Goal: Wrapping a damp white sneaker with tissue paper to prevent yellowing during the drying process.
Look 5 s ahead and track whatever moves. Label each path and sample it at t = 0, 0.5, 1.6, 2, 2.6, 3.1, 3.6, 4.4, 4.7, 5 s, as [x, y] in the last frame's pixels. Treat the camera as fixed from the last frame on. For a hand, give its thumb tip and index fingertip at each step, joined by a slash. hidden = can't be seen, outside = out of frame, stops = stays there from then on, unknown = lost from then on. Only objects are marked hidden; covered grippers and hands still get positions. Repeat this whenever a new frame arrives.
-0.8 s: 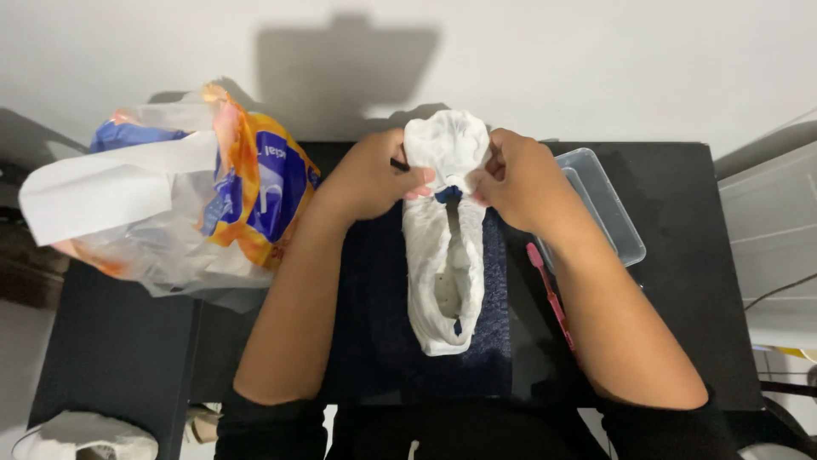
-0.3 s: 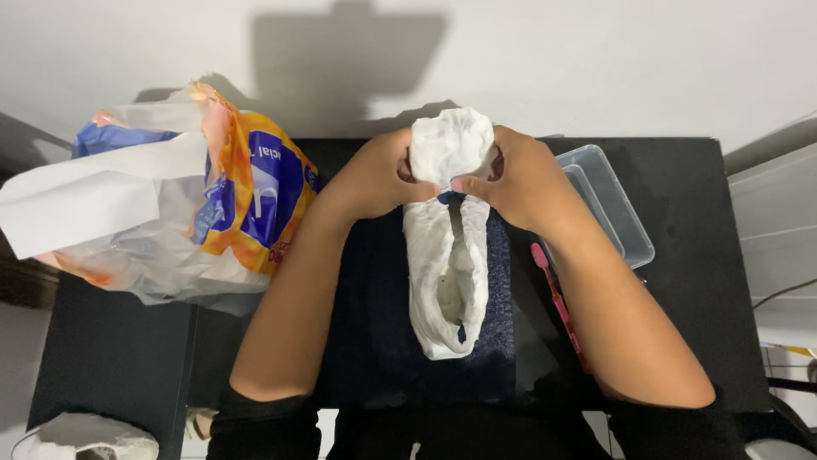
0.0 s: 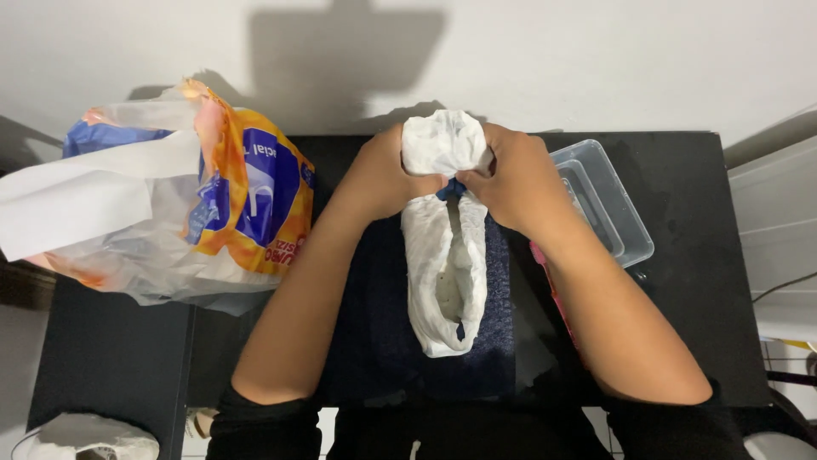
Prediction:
left hand: [450, 178]/[425, 133] [433, 197]/[435, 146] [455, 186]/[440, 161] [458, 180]/[447, 151] [458, 184]/[447, 155] [461, 190]/[447, 153] [459, 150]/[451, 128] [460, 161]/[458, 115] [439, 177]/[422, 155] [437, 266]/[424, 211]
right hand: [462, 178]/[473, 149] [482, 194]/[473, 159] [468, 185]/[474, 175] [468, 193]/[473, 160] [473, 159]/[467, 150] [477, 137]/[472, 140] [484, 159]/[477, 150] [463, 131]/[460, 128] [463, 168]/[459, 153] [503, 168]/[490, 150]

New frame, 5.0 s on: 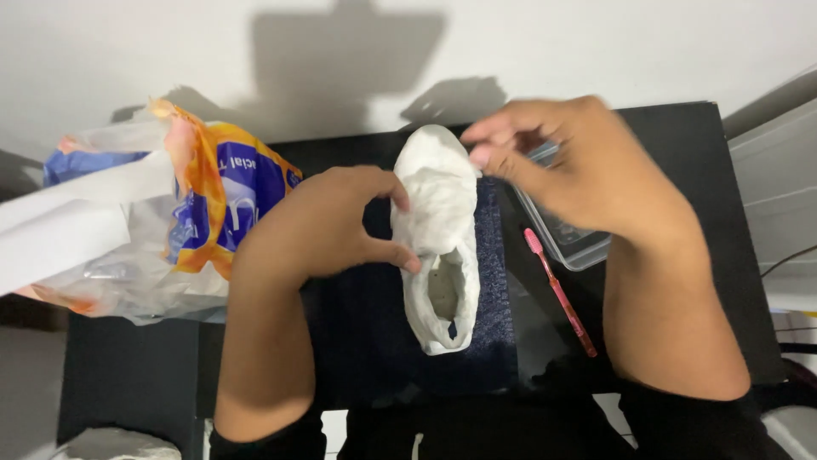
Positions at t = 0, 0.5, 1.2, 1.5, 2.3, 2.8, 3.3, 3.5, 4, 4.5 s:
white sneaker wrapped in tissue: [437, 236] [458, 238] [440, 293] [445, 316] [431, 280] [425, 268] [395, 313] stops
white tissue sheet: [74, 221] [74, 221] [74, 221] [74, 221] [74, 221] [74, 221] [74, 221] [77, 212] [44, 172] [366, 282]
left hand: [421, 266]/[407, 211] [518, 370]/[462, 275] [377, 362]/[347, 341] [348, 379]/[339, 340] [404, 380]/[363, 369] [433, 372]/[409, 376] [42, 283]/outside [29, 256]/[33, 231] outside [250, 221]/[257, 113]
right hand: [475, 162]/[461, 145] [615, 73]/[597, 86] [587, 119]/[576, 102] [557, 163]/[533, 144] [489, 250]/[492, 241] [491, 257]/[463, 215] [497, 261]/[475, 248] [499, 269]/[478, 259] [504, 229]/[462, 224] [409, 202]/[402, 129]

